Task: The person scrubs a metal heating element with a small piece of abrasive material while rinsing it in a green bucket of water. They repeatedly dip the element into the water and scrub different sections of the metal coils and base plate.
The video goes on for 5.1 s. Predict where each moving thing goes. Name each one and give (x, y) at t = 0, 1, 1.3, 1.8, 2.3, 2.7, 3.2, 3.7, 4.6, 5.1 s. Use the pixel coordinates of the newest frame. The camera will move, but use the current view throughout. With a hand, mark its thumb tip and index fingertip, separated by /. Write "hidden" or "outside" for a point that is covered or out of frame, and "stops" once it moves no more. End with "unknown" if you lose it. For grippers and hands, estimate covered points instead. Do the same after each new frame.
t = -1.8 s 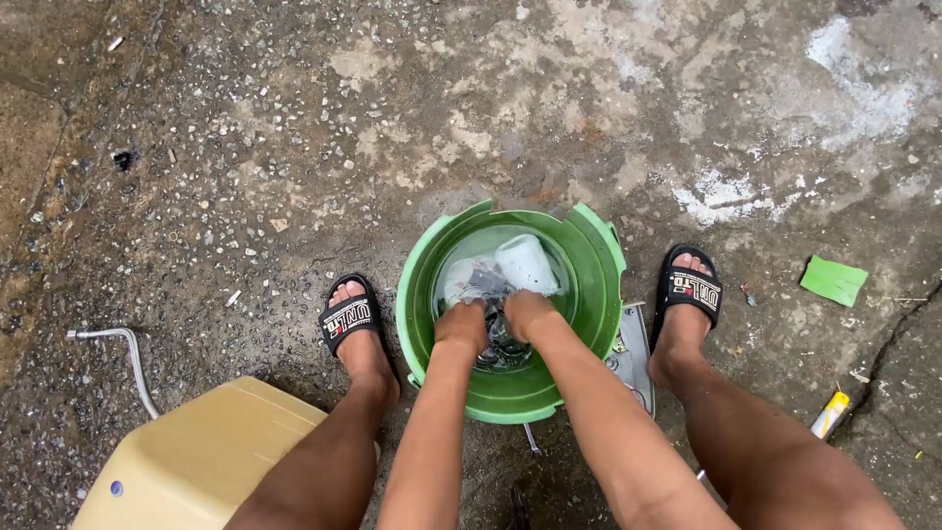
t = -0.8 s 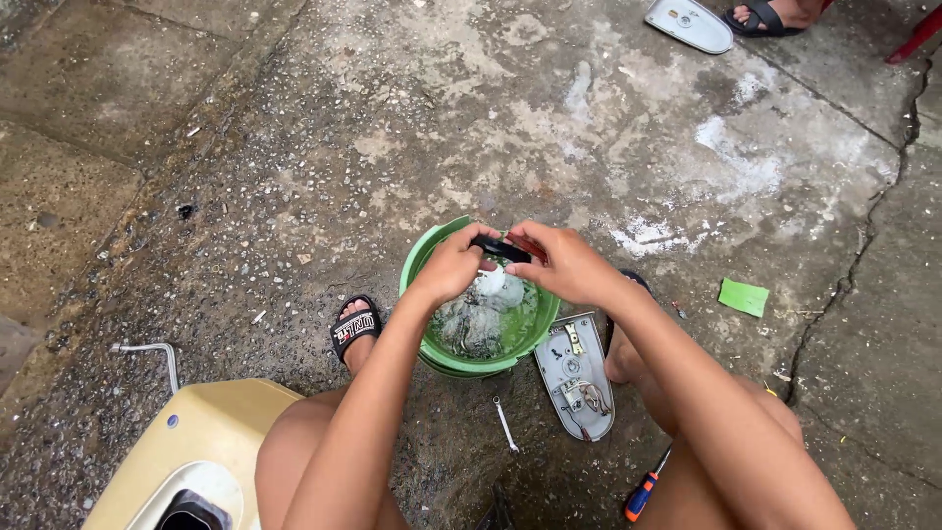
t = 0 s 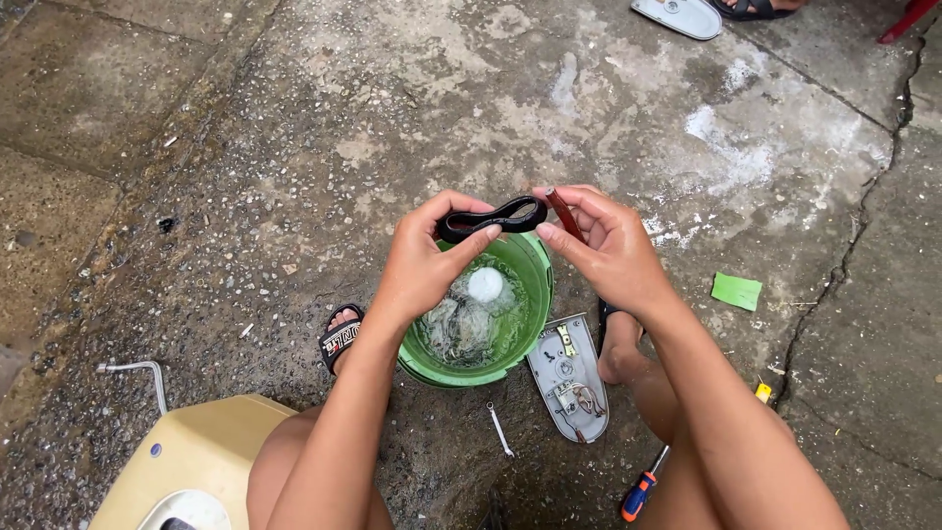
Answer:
metal heating element: (464, 339) (464, 339) (464, 339) (464, 339) (464, 339) (464, 339) (464, 339) (460, 342) (469, 302) (463, 328)
black rubber gasket ring: (492, 219) (490, 221) (503, 214) (498, 215) (499, 214) (495, 214) (457, 289) (494, 316) stops
reddish-brown abrasive stick: (564, 215) (537, 199) (522, 200) (535, 205) (531, 214) (531, 216) (539, 237) (523, 232) (548, 250) (516, 268)
left hand: (494, 236)/(490, 212) (502, 229)/(499, 201) (509, 227)/(507, 205) (503, 224)/(509, 205) (506, 222)/(519, 206) (504, 223)/(517, 207) (465, 302)/(452, 284) (444, 348)/(430, 344) (438, 306)/(425, 290) (459, 311)/(453, 294)
right hand: (539, 230)/(534, 191) (544, 205)/(525, 181) (531, 211)/(531, 195) (524, 200)/(519, 191) (522, 210)/(519, 205) (518, 208)/(515, 202) (528, 230)/(525, 225) (526, 234)/(522, 231) (531, 267)/(537, 252) (474, 314)/(470, 238)

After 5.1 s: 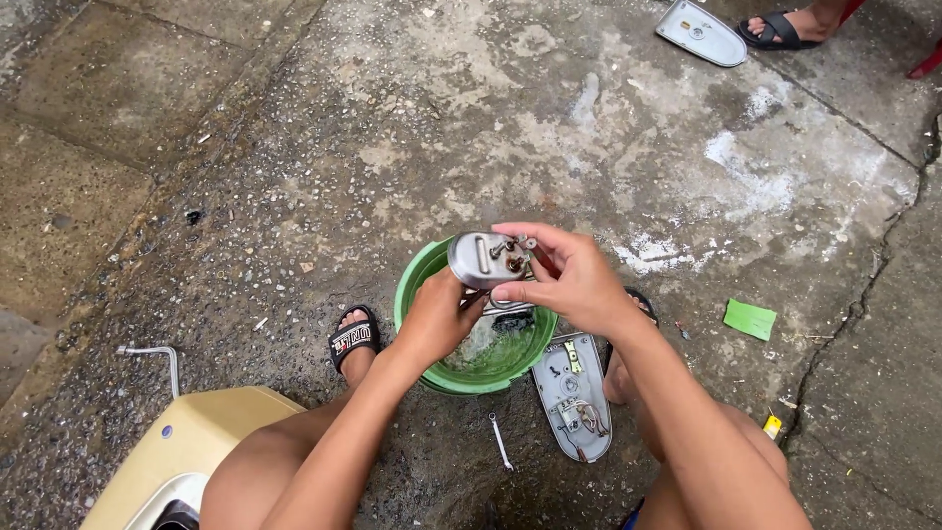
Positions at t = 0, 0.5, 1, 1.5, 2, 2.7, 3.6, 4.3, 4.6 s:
metal heating element: (495, 277) (494, 290) (486, 273) (492, 247) (507, 259) (501, 262) (505, 271) stops
reddish-brown abrasive stick: (542, 259) (546, 245) (551, 232) (556, 220) (549, 236) (533, 232) (539, 232) (533, 230) (530, 240)
left hand: (481, 302)/(477, 285) (504, 252)/(525, 271) (454, 195)/(527, 240) (472, 187)/(529, 219) (491, 194)/(511, 211) (494, 196)/(510, 213) (490, 202)/(511, 225) (484, 199)/(505, 221) (475, 201)/(507, 223)
right hand: (498, 300)/(499, 227) (534, 315)/(512, 239) (541, 213)/(525, 200) (567, 230)/(557, 210) (554, 236)/(545, 231) (548, 238)/(539, 235) (554, 238)/(543, 234) (549, 240)/(537, 237) (549, 252)/(535, 249)

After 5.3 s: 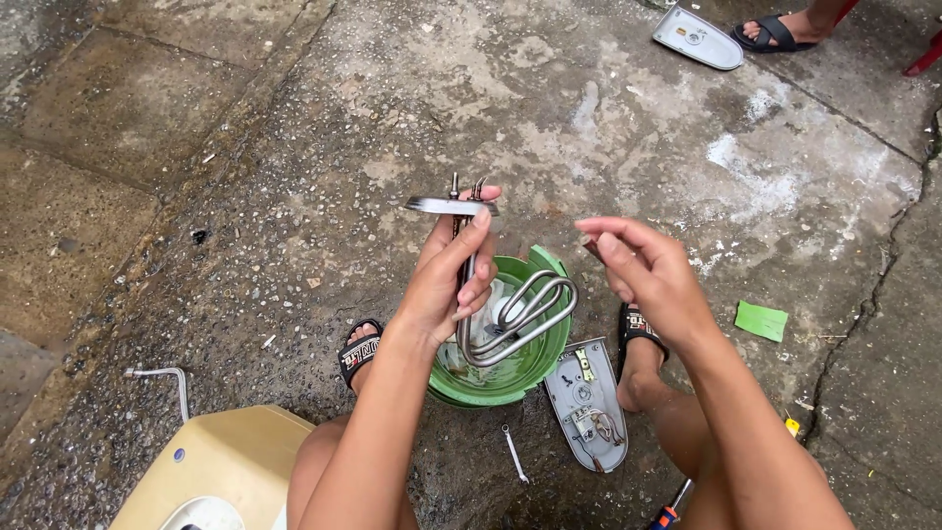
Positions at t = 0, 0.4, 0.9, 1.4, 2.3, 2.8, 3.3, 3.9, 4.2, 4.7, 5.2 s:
metal heating element: (481, 287) (480, 267) (476, 250) (476, 254) (441, 271) (448, 289) (450, 287) (453, 295) (469, 308) (463, 303) (446, 289)
reddish-brown abrasive stick: (595, 252) (570, 234) (544, 272) (535, 260) (534, 286) (529, 271) (530, 329) (535, 326) (534, 318) (524, 343) (541, 289)
left hand: (479, 211)/(492, 193) (425, 183)/(487, 188) (438, 196)/(537, 203) (448, 184)/(489, 204) (480, 198)/(507, 249) (473, 219)/(499, 279) (489, 220)/(507, 290) (483, 223)/(500, 288) (487, 231)/(503, 292) (477, 225)/(499, 294) (503, 241)/(508, 302)
right hand: (610, 239)/(587, 227) (583, 236)/(552, 239) (552, 232)/(521, 266) (543, 266)/(535, 246) (513, 285)/(505, 274) (508, 267)/(503, 262) (512, 325)/(506, 322) (510, 326)/(503, 320) (514, 317)/(506, 313) (504, 344)/(495, 338) (515, 283)/(508, 281)

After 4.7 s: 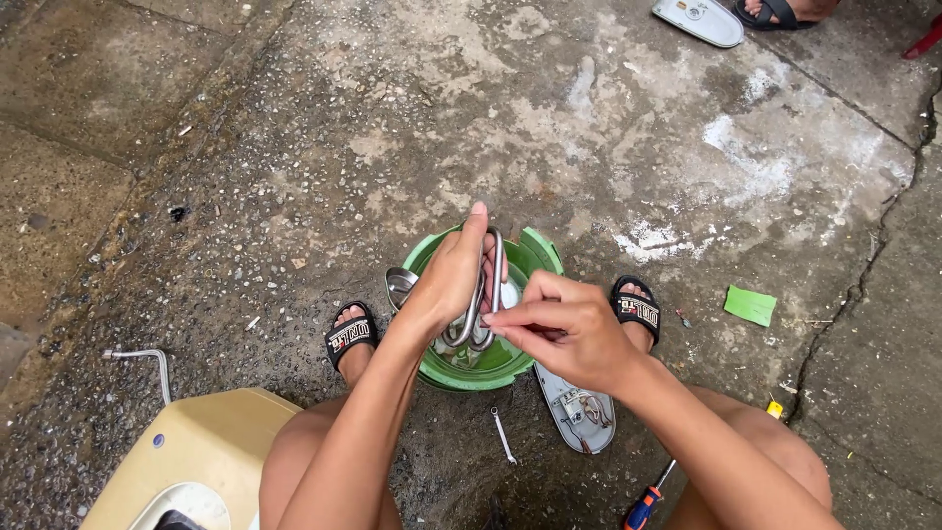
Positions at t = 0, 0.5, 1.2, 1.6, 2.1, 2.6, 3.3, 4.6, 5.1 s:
metal heating element: (459, 286) (441, 271) (460, 282) (484, 290) (483, 252) (513, 264) (549, 255) (513, 264) (513, 265)
reddish-brown abrasive stick: (523, 328) (541, 271) (540, 305) (548, 269) (545, 257) (559, 238) (588, 186) (564, 264) (570, 253)
left hand: (475, 203)/(497, 276) (502, 220)/(506, 285) (493, 213)/(513, 276) (480, 207)/(529, 261) (481, 194)/(497, 182) (473, 192)/(510, 212) (547, 264)/(544, 224) (508, 213)/(516, 210) (508, 213)/(516, 209)
right hand: (502, 328)/(492, 323) (513, 265)/(506, 263) (508, 309)/(506, 301) (534, 268)/(536, 257) (554, 260)/(541, 243) (530, 235)/(529, 216) (596, 180)/(569, 174) (539, 261)/(531, 255) (544, 248)/(536, 239)

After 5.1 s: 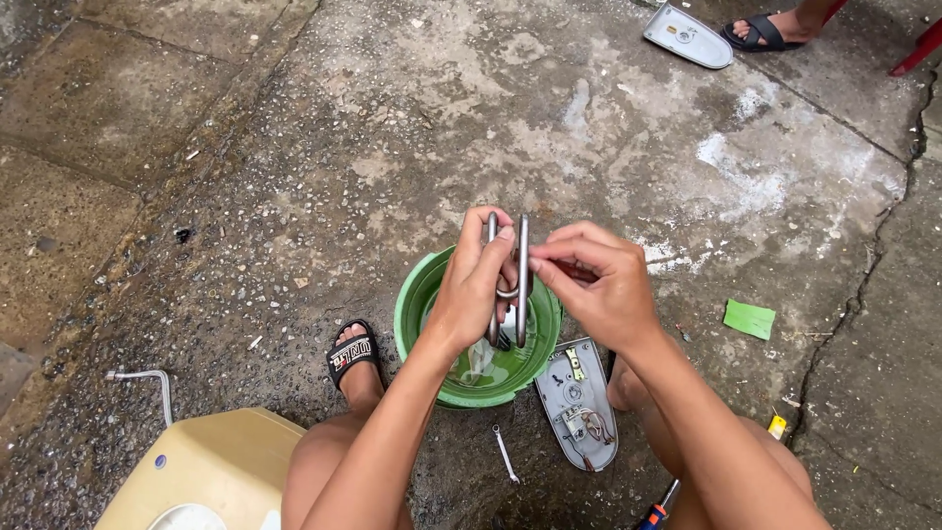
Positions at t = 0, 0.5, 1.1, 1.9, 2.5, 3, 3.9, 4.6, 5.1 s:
metal heating element: (508, 280) (489, 223) (515, 239) (512, 242) (506, 245) (510, 245) (486, 242) (504, 240) (507, 242)
reddish-brown abrasive stick: (562, 268) (569, 294) (565, 258) (541, 261) (535, 263) (552, 242) (536, 264) (545, 261) (538, 246)
left hand: (502, 230)/(510, 226) (487, 220)/(447, 196) (498, 233)/(482, 234) (480, 221)/(491, 227) (467, 218)/(485, 226) (477, 222)/(486, 230) (446, 214)/(463, 221) (464, 213)/(483, 221) (467, 213)/(485, 220)
right hand: (537, 264)/(529, 255) (544, 286)/(541, 277) (538, 241)/(533, 235) (520, 255)/(514, 247) (515, 253)/(510, 246) (523, 230)/(521, 219) (555, 268)/(533, 230) (532, 267)/(523, 225) (546, 253)/(527, 222)

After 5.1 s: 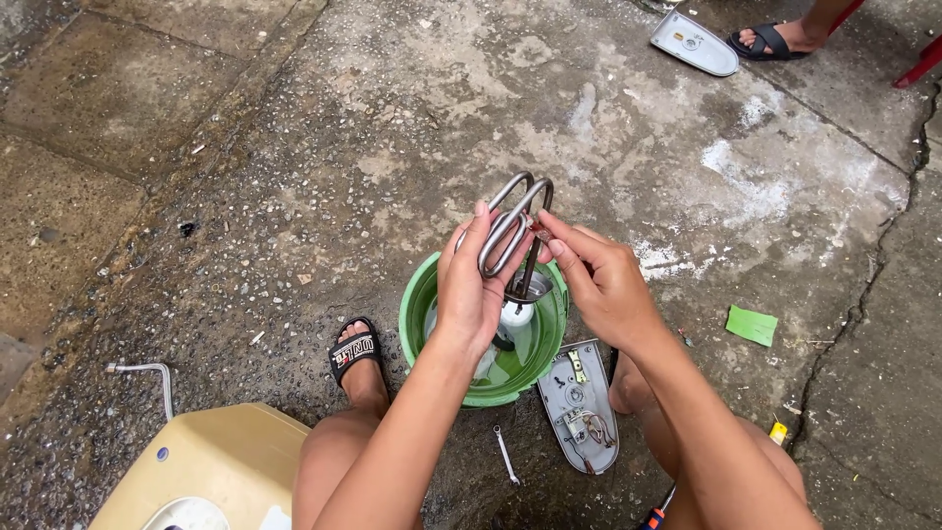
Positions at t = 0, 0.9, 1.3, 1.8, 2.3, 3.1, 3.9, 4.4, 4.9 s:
metal heating element: (517, 236) (523, 247) (519, 228) (518, 215) (516, 224) (508, 228) (497, 234) (503, 212) (499, 202)
reddish-brown abrasive stick: (548, 240) (570, 258) (537, 291) (549, 279) hidden hidden (528, 267) (539, 274) (536, 281)
left hand: (478, 205)/(495, 214) (484, 213)/(501, 227) (488, 207)/(503, 218) (497, 217)/(496, 207) (511, 217)/(508, 205) (487, 209)/(493, 214) (451, 210)/(478, 227) (432, 210)/(476, 209) (415, 203)/(470, 217)
right hand: (556, 246)/(537, 215) (549, 243)/(542, 232) (511, 278)/(500, 269) (528, 257)/(518, 257) (531, 255)/(519, 258) (522, 253)/(514, 258) (515, 257)/(506, 251) (538, 267)/(528, 254) (519, 271)/(503, 261)

